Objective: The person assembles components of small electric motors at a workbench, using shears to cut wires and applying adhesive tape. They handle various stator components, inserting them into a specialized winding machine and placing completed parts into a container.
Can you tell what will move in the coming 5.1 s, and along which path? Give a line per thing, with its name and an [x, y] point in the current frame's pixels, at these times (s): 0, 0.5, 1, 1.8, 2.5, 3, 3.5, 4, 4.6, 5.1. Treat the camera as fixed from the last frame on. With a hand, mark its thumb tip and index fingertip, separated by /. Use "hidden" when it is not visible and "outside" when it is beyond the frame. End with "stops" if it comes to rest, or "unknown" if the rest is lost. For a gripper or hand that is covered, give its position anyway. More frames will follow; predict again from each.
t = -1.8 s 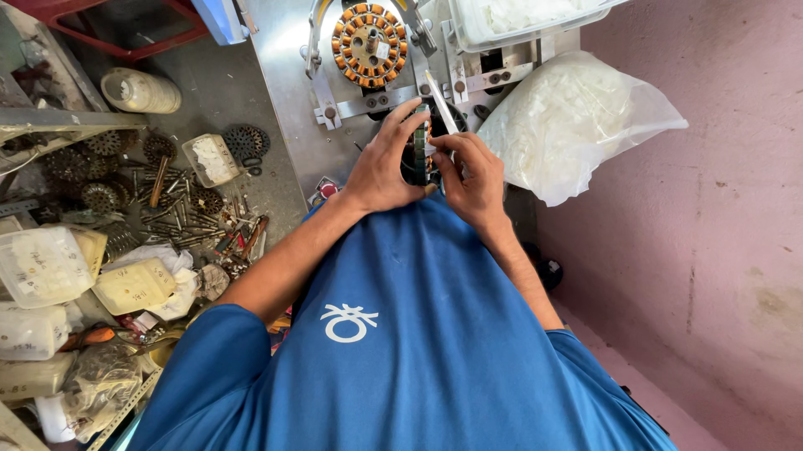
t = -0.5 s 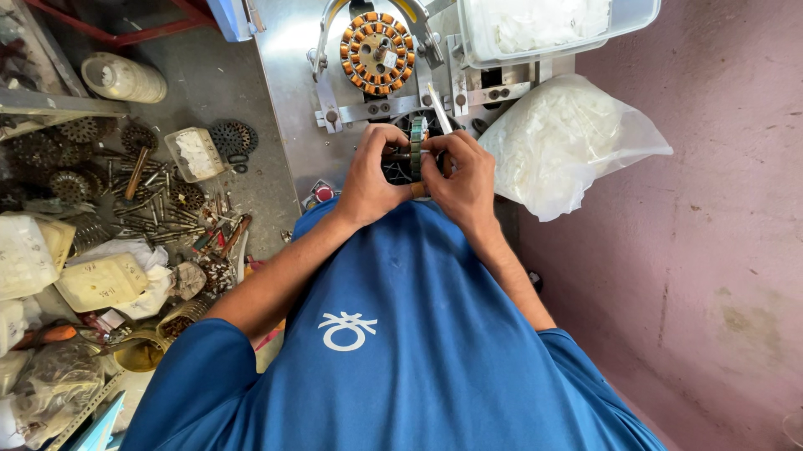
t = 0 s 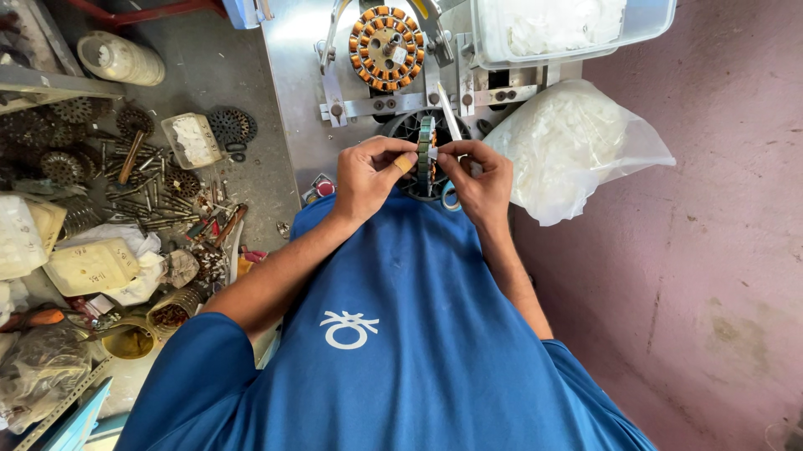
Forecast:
copper-wound motor stator with shaft: [427, 153] [424, 156] [413, 157] [410, 164] [406, 173] [406, 173] [406, 173] [406, 173] [403, 153] [404, 151]
small white insulation piece: hidden hidden hidden [441, 189] [413, 148] [413, 153] [410, 158] [406, 162] [415, 157] [422, 157]
left hand: [413, 155]/[415, 146] [416, 162]/[417, 156] [412, 163]/[410, 159] [431, 181]/[432, 175] [396, 144]/[400, 147] [409, 158]/[407, 140] [402, 159]/[405, 153] [399, 171]/[397, 167] [411, 194]/[406, 111] [409, 192]/[402, 105]
right hand: [442, 155]/[444, 150] [436, 164]/[437, 157] [429, 165]/[431, 160] [402, 205]/[424, 125] [439, 169]/[430, 157] [423, 151]/[425, 150] [417, 160]/[420, 157] [412, 167]/[414, 153] [426, 161]/[425, 153] [430, 160]/[433, 152]

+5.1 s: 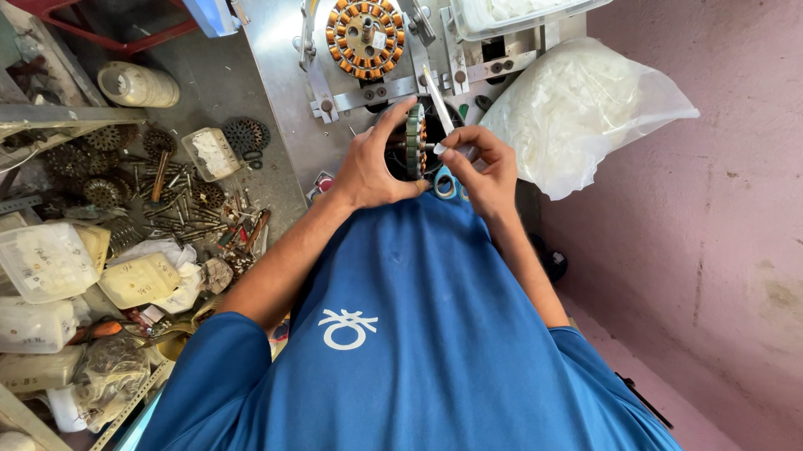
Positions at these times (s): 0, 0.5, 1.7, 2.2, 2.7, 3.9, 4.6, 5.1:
copper-wound motor stator with shaft: [415, 143] [424, 137] [424, 137] [424, 137] [424, 137] [420, 124] [425, 131] [429, 132]
small white insulation piece: [438, 149] [437, 155] [414, 158] [414, 135] [418, 155] hidden hidden hidden
left hand: [426, 186]/[415, 96] [432, 169]/[428, 125] [412, 159]/[407, 146] [403, 138]/[398, 129] [411, 156]/[410, 149] [417, 138]/[417, 125] [414, 136]/[419, 127] [419, 138]/[424, 130]

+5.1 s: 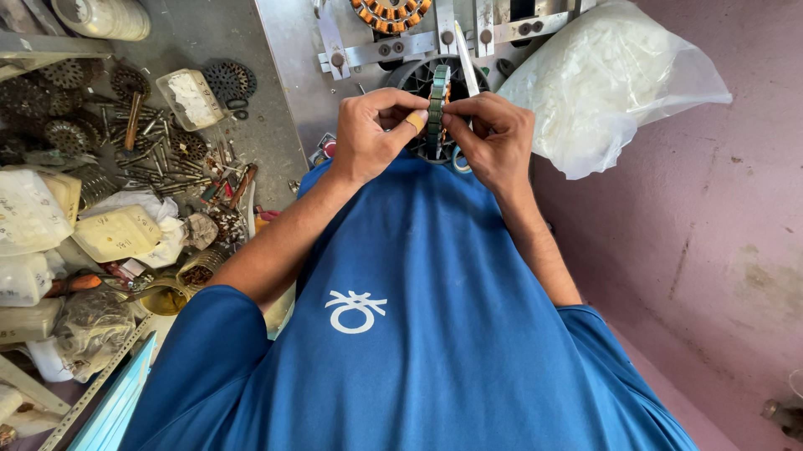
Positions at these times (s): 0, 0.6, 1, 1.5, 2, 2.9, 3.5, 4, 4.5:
copper-wound motor stator with shaft: [438, 110] [431, 101] [537, 76] [649, 102] [668, 107] [630, 123] [622, 122] [610, 123] [606, 122]
left hand: [420, 112]/[426, 103] [405, 113]/[408, 99] [381, 101]/[387, 91] [433, 120]/[436, 117] [413, 108]/[412, 99] [406, 105]/[403, 101] [397, 112]/[398, 108] [390, 127]/[395, 125] [385, 128]/[393, 127]
right hand: [445, 117]/[447, 106] [418, 140]/[453, 99] [583, 109]/[548, 82] [674, 142]/[645, 97] [657, 145]/[617, 123] [629, 150]/[593, 134] [626, 146]/[591, 131] [614, 146]/[585, 130] [612, 148]/[585, 131]

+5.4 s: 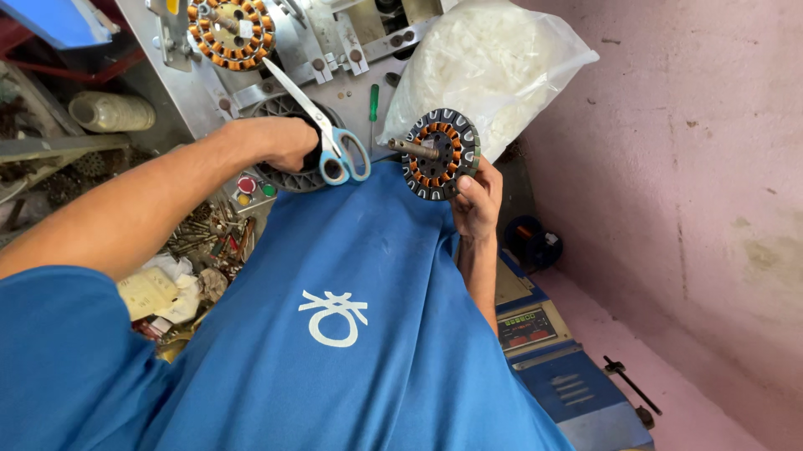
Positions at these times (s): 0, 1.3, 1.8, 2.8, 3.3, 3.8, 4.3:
copper-wound motor stator with shaft: [440, 154] [294, 96] [294, 96] [329, 126] [346, 126] [351, 140] [363, 145]
small white insulation piece: hidden [346, 142] [351, 132] [356, 133] [355, 127] hidden hidden
left hand: [299, 163]/[305, 159] [341, 147]/[338, 141] [341, 143]/[334, 131] [358, 166]/[320, 77] [368, 165]/[342, 78] [349, 143]/[345, 131] [356, 145]/[357, 139]
right hand: [464, 177]/[451, 153] [354, 141]/[357, 138] [360, 137]/[365, 131] [367, 136]/[361, 122] [362, 129]/[359, 119] [367, 132]/[365, 128] [381, 143]/[384, 137]

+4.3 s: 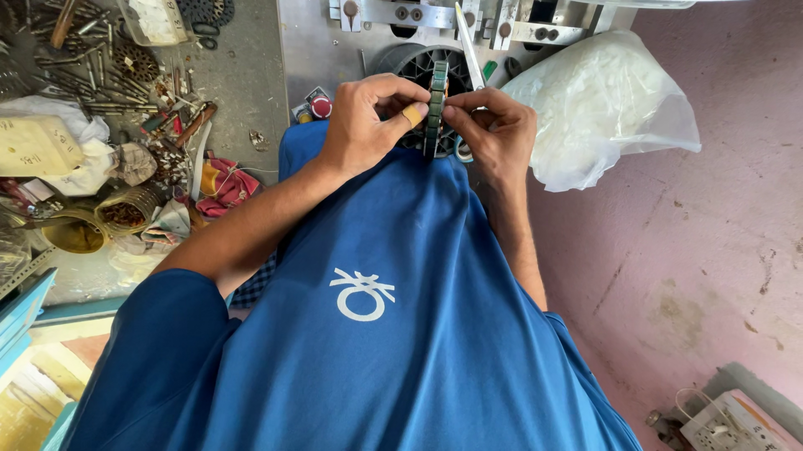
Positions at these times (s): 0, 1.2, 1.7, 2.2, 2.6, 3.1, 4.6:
copper-wound motor stator with shaft: [437, 108] hidden [422, 135] [422, 135] [422, 135] [422, 135] [435, 88]
small white insulation piece: hidden [482, 142] [444, 98] [436, 100] [436, 98] [437, 91] hidden
left hand: [424, 105]/[425, 98] [461, 133]/[473, 123] [440, 93]/[436, 85] [425, 103]/[429, 95] [424, 104]/[421, 100] [420, 106]/[420, 94] [419, 109]/[419, 95]
right hand: [447, 108]/[452, 101] [547, 86]/[466, 67] [456, 123]/[461, 85] [446, 99]/[452, 93] [441, 105]/[448, 99] [445, 96]/[447, 78] [439, 107]/[442, 100]

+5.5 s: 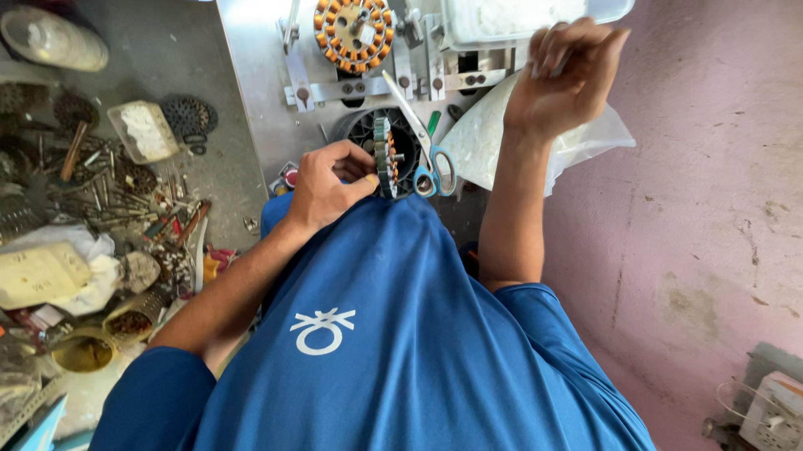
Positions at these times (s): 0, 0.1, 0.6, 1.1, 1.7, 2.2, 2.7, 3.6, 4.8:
copper-wound motor stator with shaft: [385, 157] [386, 157] [375, 135] [375, 135] [375, 135] [375, 135] [375, 135] [375, 135] hidden
clear plastic tub of white insulation pieces: [521, 19] [521, 19] outside [513, 46] [432, 146] [315, 196] [178, 348] outside [61, 292]
clear plastic lid marked 12-SS: hidden hidden hidden [526, 98] [595, 112] [313, 201] [228, 314] [70, 286] [77, 287]
left hand: [376, 177]/[372, 167] [377, 179]/[374, 167] [366, 161]/[364, 156] [392, 135]/[359, 71] [306, 133]/[316, 45] [195, 190]/[200, 132] [56, 324]/[116, 271] outside/[9, 334] unknown
right hand: [589, 44]/[552, 55] outside [576, 6]/[558, 28] [539, 112]/[524, 70] [511, 200]/[537, 162] [434, 289]/[434, 222] [284, 224]/[274, 204] [108, 238]/[147, 201] [97, 299]/[126, 295]

